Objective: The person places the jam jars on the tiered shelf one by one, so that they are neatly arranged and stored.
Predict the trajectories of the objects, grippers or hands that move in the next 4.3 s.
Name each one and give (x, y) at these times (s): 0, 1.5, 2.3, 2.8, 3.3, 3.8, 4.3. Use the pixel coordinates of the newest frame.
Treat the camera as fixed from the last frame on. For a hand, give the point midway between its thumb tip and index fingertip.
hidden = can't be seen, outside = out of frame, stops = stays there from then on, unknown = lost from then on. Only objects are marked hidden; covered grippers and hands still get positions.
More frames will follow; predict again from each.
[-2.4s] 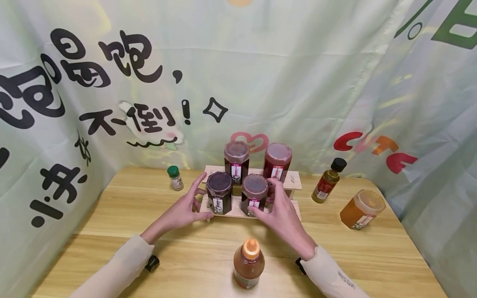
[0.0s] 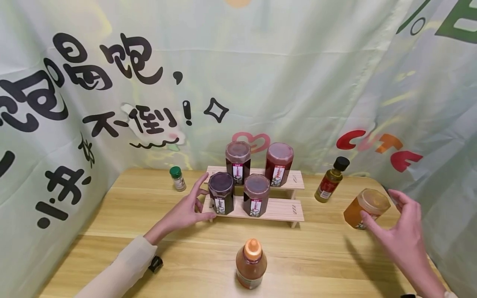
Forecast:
orange jam jar: (366, 209) (365, 209) (354, 216) (335, 215) (313, 209) (299, 204) hidden
right hand: (383, 204) (376, 205) (363, 212) (343, 211) (321, 205) (306, 199) unknown

